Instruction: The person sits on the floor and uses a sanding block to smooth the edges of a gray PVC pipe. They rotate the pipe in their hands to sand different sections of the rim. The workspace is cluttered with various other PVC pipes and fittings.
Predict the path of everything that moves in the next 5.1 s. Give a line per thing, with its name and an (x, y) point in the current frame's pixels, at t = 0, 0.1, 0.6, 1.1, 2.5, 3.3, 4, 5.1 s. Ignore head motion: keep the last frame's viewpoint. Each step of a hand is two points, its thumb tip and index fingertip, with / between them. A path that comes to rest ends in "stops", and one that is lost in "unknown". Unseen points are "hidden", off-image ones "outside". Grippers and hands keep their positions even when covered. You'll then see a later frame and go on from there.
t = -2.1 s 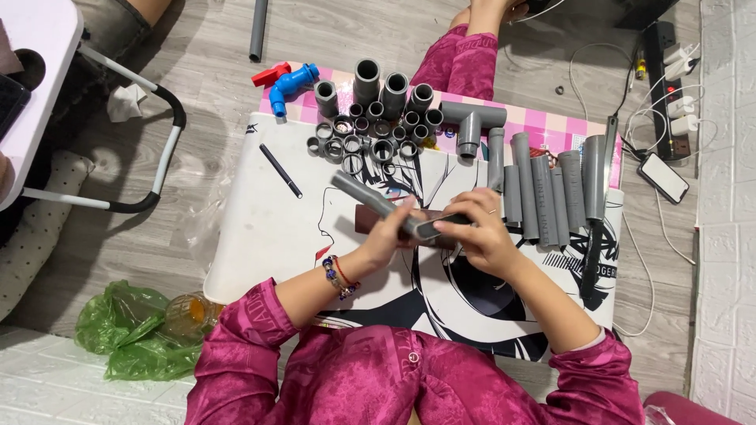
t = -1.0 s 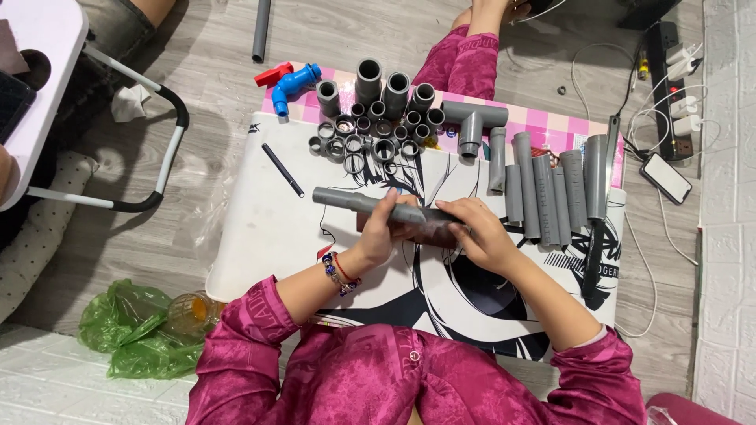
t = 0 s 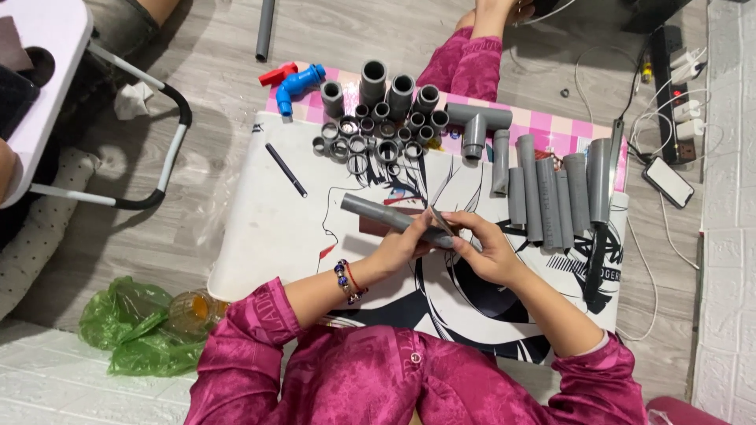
gray PVC pipe with tapered end: (397, 221) (391, 218) (384, 208) (389, 205) (406, 209) (409, 205) (403, 200) (400, 185)
flat dark sanding stick: (449, 229) (447, 231) (451, 235) (445, 237) (473, 258) (467, 259) (493, 240) (477, 235)
left hand: (430, 205)/(431, 246) (423, 202)/(427, 247) (403, 192)/(418, 233) (415, 199)/(428, 239) (441, 214)/(433, 237) (447, 217)/(440, 242) (441, 212)/(445, 222) (431, 196)/(440, 213)
right hand: (453, 239)/(442, 213) (452, 240)/(440, 220) (450, 239)/(436, 222) (445, 243)/(436, 228) (444, 248)/(441, 238) (455, 239)/(444, 233) (470, 230)/(460, 215) (476, 211)/(469, 216)

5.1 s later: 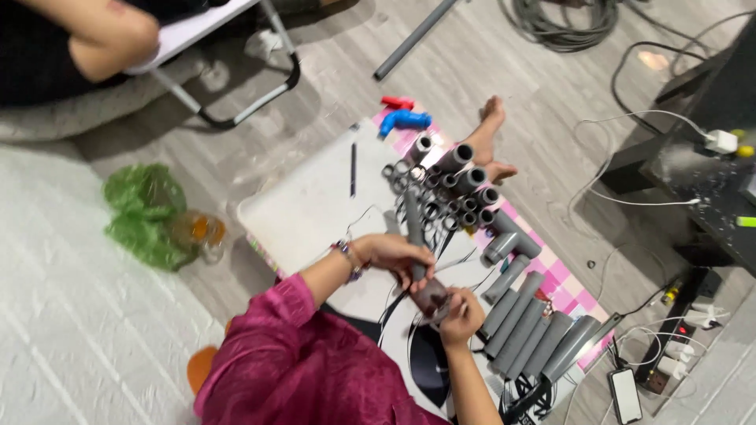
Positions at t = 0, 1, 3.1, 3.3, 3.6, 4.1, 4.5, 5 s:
gray PVC pipe with tapered end: (415, 234) (406, 265) (259, 38) (258, 27) (264, 26) (274, 32) (360, 56) (489, 184)
flat dark sanding stick: (442, 312) (522, 398) hidden hidden hidden (526, 397) (505, 380) (510, 364)
left hand: (431, 258)/(428, 275) (415, 304)/(416, 313) (256, 43)/(238, 14) (262, 34)/(236, 6) (261, 35)/(235, 2) (292, 20)/(281, 14) (410, 54)/(407, 63) (526, 190)/(534, 224)
right hand: (455, 294)/(447, 293) (500, 380)/(485, 371) unknown

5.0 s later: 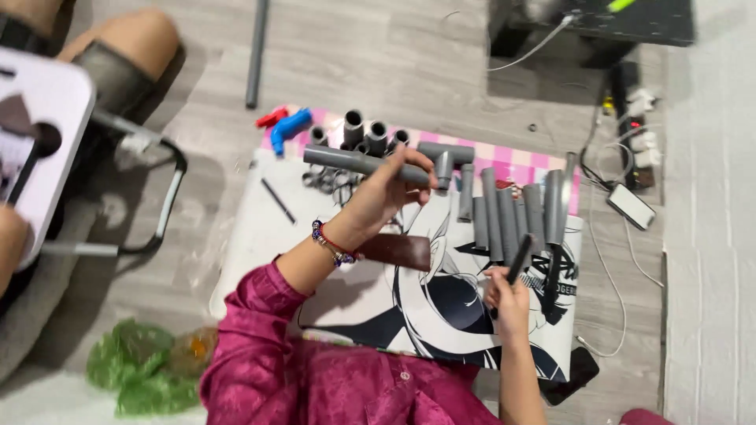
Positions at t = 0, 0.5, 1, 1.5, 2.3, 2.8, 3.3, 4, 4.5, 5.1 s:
gray PVC pipe with tapered end: (369, 165) (315, 22) (269, 105) (361, 244) (364, 237) (357, 233) (352, 226) (383, 213) (393, 228) (389, 230)
flat dark sanding stick: (516, 264) (379, 281) (387, 330) (452, 250) (424, 251) (494, 251) (423, 262) (418, 261) (419, 263) (419, 268)
left hand: (397, 148)/(427, 165) outside (284, 58)/(316, 58) (382, 223)/(409, 236) (393, 231)/(410, 245) (387, 228)/(405, 238) (397, 233)/(393, 240) (394, 238)/(390, 243) (411, 254)/(404, 253) (410, 257)/(407, 257)
right hand: (496, 274)/(487, 274) (365, 305)/(366, 302) (409, 333)/(390, 329) (452, 266)/(448, 244) (430, 243)/(426, 247) (484, 239)/(493, 234) (412, 270)/(423, 248) (394, 277)/(426, 259) (394, 271)/(428, 260) (392, 283)/(427, 267)

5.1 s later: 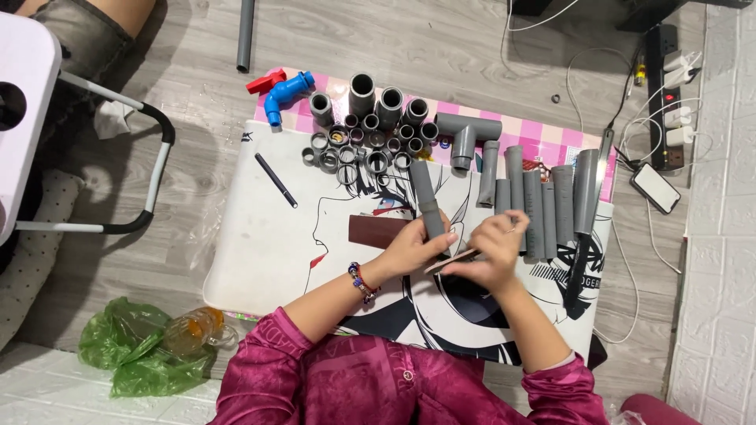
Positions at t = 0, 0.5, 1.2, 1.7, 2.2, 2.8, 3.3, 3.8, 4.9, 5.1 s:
gray PVC pipe with tapered end: (429, 208) (429, 206) (422, 206) (416, 209) (421, 238) (426, 242) (428, 248) (432, 254) (426, 238) (422, 236)
flat dark sanding stick: (464, 254) (455, 258) (478, 251) (506, 247) (502, 251) (502, 255) (488, 266) (470, 281) (482, 267) (501, 263)
left hand: (453, 240)/(447, 239) (448, 232)/(445, 234) (447, 233)/(446, 233) (440, 232)/(443, 223) (457, 259)/(457, 240) (460, 267)/(462, 249) (460, 267)/(460, 252) (461, 274)/(461, 261) (456, 265)/(459, 223) (454, 263)/(455, 225)
right hand: (432, 270)/(472, 252) (427, 274)/(463, 253) (449, 267)/(482, 251) (488, 262)/(508, 247) (489, 267)/(507, 249) (479, 276)/(503, 252) (469, 284)/(494, 256) (456, 294)/(482, 264) (476, 270)/(495, 254) (501, 268)/(514, 250)

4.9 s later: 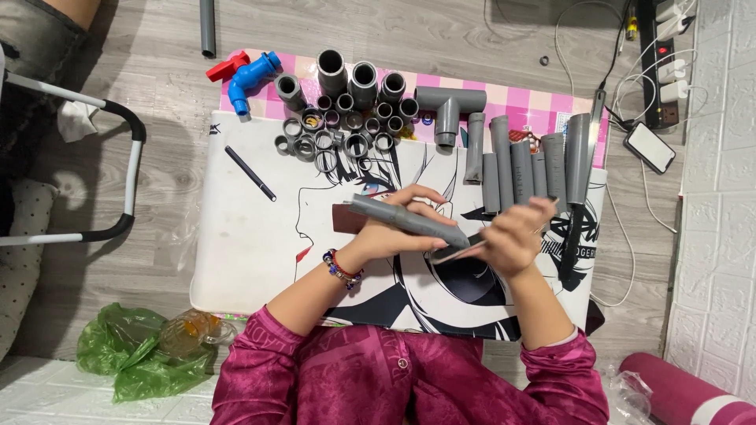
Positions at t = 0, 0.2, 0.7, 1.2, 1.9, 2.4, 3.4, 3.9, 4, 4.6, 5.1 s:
gray PVC pipe with tapered end: (409, 221) (404, 219) (401, 217) (412, 221) (415, 228) (412, 227) (405, 212) (405, 215) (409, 219) (394, 205) (390, 203)
flat dark sanding stick: (469, 246) (488, 241) (471, 240) (483, 245) (480, 238) (485, 233) (466, 238) (473, 241) (474, 240) (465, 244) (460, 246)
left hand: (441, 247)/(442, 203) (438, 244)/(438, 205) (434, 237)/(427, 204) (440, 245)/(434, 214) (443, 254)/(438, 223) (444, 253)/(436, 226) (433, 226)/(417, 207) (437, 234)/(420, 214) (440, 234)/(423, 214) (435, 216)/(411, 198) (429, 211)/(405, 194)
right hand: (462, 250)/(482, 231) (488, 246)/(501, 226) (467, 243)/(480, 237) (452, 269)/(478, 243) (449, 257)/(468, 241) (455, 250)/(469, 236) (459, 238)/(451, 239) (464, 245)/(457, 245) (467, 232)/(476, 229) (439, 232)/(460, 199) (437, 234)/(456, 199)

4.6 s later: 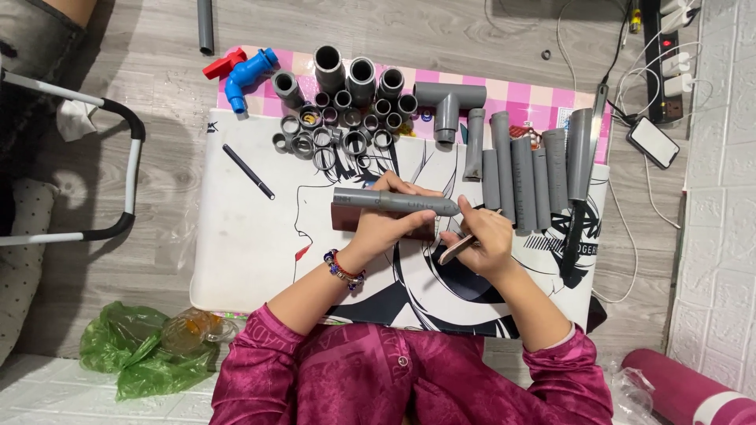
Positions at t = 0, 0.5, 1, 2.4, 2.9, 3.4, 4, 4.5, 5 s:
gray PVC pipe with tapered end: (395, 202) (390, 200) (386, 196) (385, 191) (388, 198) (387, 203) (386, 180) (407, 161) (414, 163)
flat dark sanding stick: (467, 241) (462, 243) (458, 243) (472, 229) (459, 232) (455, 234) (467, 227) (456, 235) (479, 254)
left hand: (436, 213)/(412, 194) (430, 208)/(406, 191) (427, 202)/(402, 188) (424, 206)/(412, 183) (431, 211)/(414, 191) (435, 210)/(417, 191) (415, 193)/(390, 163) (409, 189)/(387, 141) (409, 194)/(399, 143)
right hand: (440, 229)/(462, 195) (438, 231)/(457, 196) (436, 231)/(452, 197) (490, 230)/(461, 236) (473, 215)/(458, 193) (467, 218)/(452, 203) (471, 216)/(461, 189) (450, 231)/(451, 197) (464, 260)/(484, 248)

